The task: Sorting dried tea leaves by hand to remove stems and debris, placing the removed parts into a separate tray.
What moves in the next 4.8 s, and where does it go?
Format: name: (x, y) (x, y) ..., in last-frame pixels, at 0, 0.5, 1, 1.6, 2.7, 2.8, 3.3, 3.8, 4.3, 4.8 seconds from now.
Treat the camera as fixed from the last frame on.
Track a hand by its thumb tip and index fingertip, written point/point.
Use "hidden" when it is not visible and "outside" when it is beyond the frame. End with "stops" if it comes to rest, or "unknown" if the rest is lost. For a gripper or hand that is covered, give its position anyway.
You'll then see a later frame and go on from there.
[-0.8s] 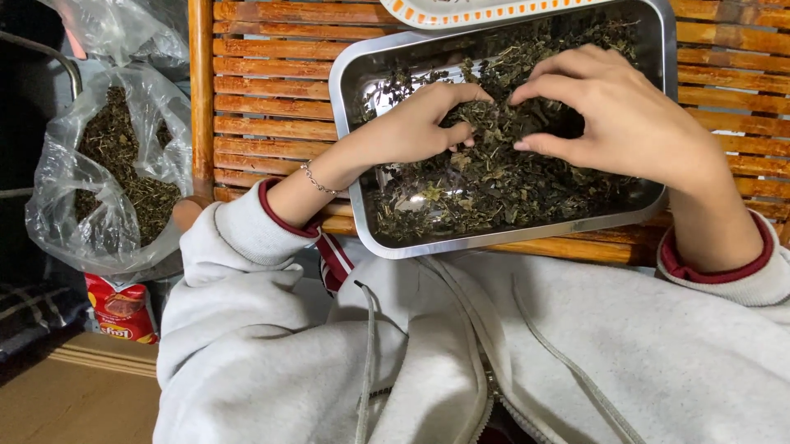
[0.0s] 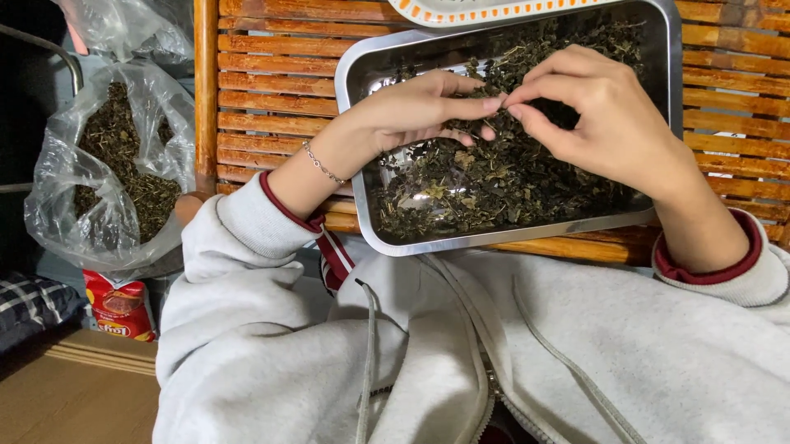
small clump of dried tea leaves: (485, 113) (473, 107) (473, 101) (482, 96) (472, 91) (472, 88) (476, 91) (468, 102) (476, 97) (474, 93)
left hand: (498, 107)/(509, 109) (492, 72)/(515, 87) (490, 71)/(514, 84) (497, 69)/(518, 79) (481, 58)/(511, 62) (479, 53)/(509, 60) (479, 55)/(510, 61) (485, 66)/(508, 76) (481, 63)/(505, 66) (477, 59)/(505, 64)
right hand: (512, 108)/(507, 101) (498, 121)/(504, 97) (497, 130)/(494, 104) (513, 94)/(506, 90) (564, 42)/(556, 47) (581, 15)/(572, 20) (508, 42)/(511, 37) (483, 95)/(480, 86) (496, 65)/(499, 64) (487, 66)/(500, 55)

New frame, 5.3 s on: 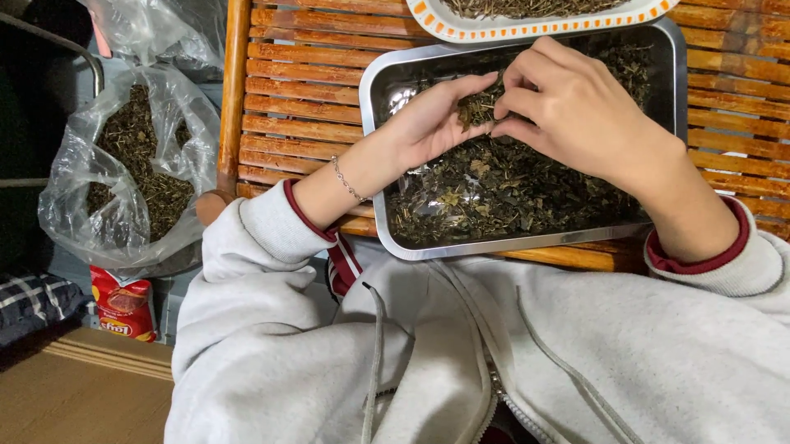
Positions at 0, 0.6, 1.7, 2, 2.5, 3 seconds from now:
right hand: (493, 128)/(505, 107) (505, 109)/(510, 103) (490, 121)/(492, 103) (494, 113)/(495, 101) (504, 113)/(502, 99) (502, 113)/(499, 95)

